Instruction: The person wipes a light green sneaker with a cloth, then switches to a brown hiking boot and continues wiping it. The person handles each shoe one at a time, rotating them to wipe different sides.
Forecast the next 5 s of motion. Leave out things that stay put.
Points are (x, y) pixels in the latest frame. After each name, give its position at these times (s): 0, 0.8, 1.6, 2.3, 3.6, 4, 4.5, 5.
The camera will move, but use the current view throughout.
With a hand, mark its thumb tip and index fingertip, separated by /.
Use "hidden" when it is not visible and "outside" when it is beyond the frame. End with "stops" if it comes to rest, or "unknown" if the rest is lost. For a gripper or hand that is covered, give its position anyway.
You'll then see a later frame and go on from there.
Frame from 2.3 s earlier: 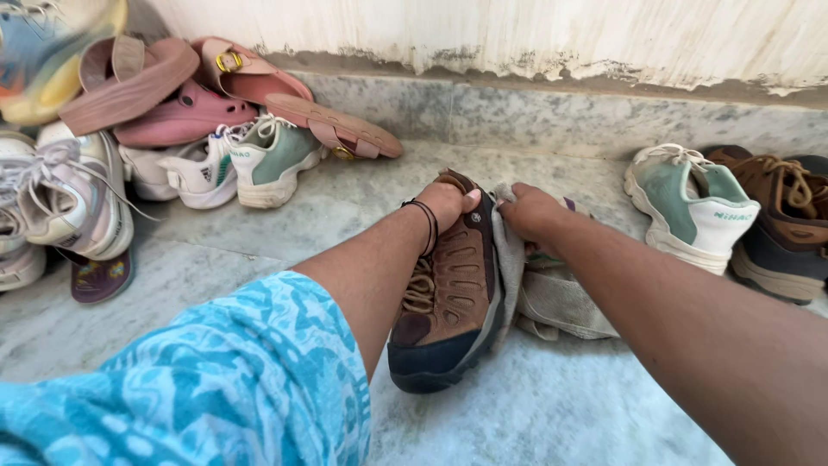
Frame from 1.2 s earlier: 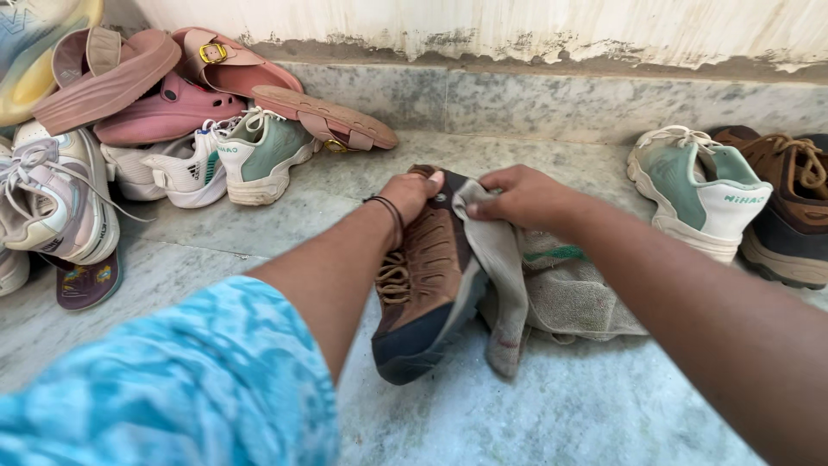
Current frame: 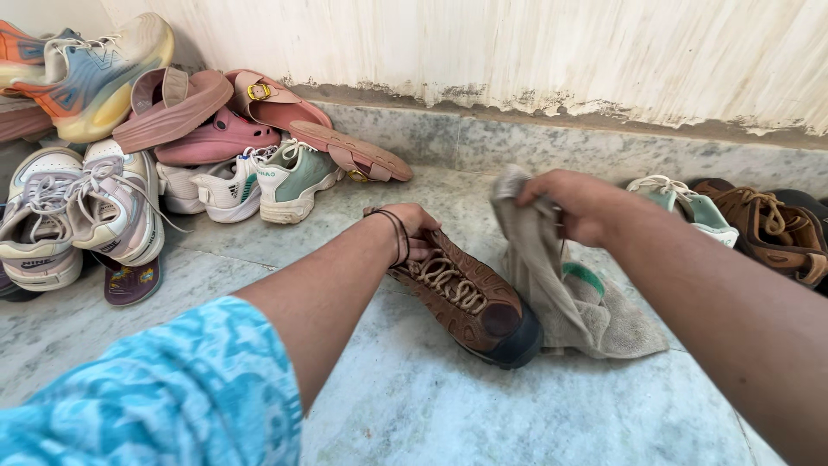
grey striped cloth: (559, 287) (521, 270) (550, 288) (570, 298) (548, 264) (521, 285) stops
right hand: (521, 202)/(519, 200) (489, 223)/(487, 220) (522, 228)/(519, 230) (549, 282)/(544, 282) (446, 248)/(447, 229) (444, 251)/(440, 237) (443, 253)/(438, 242) (455, 250)/(448, 238)

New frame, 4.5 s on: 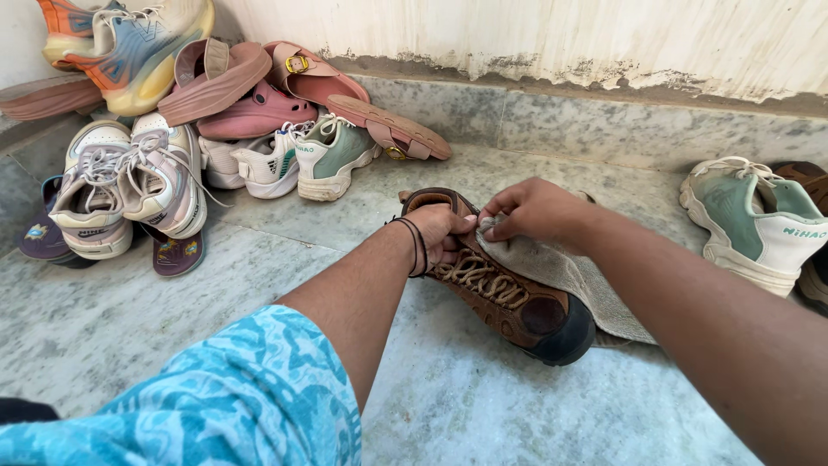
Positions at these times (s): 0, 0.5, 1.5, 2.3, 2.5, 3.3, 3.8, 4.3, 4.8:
grey striped cloth: (572, 274) (573, 279) (570, 279) (593, 289) (588, 290) (606, 292) (619, 291) (596, 290) (606, 293)
left hand: (475, 220)/(476, 221) (478, 220)/(477, 220) (475, 225)/(475, 222) (506, 243)/(474, 225) stops
right hand: (489, 239)/(482, 226) (501, 236)/(494, 222) (498, 236)/(498, 226) (526, 249)/(528, 232) (525, 250)/(523, 236) (518, 257)/(513, 244) (550, 258)/(549, 249) (531, 261)/(527, 245) (531, 265)/(526, 249)

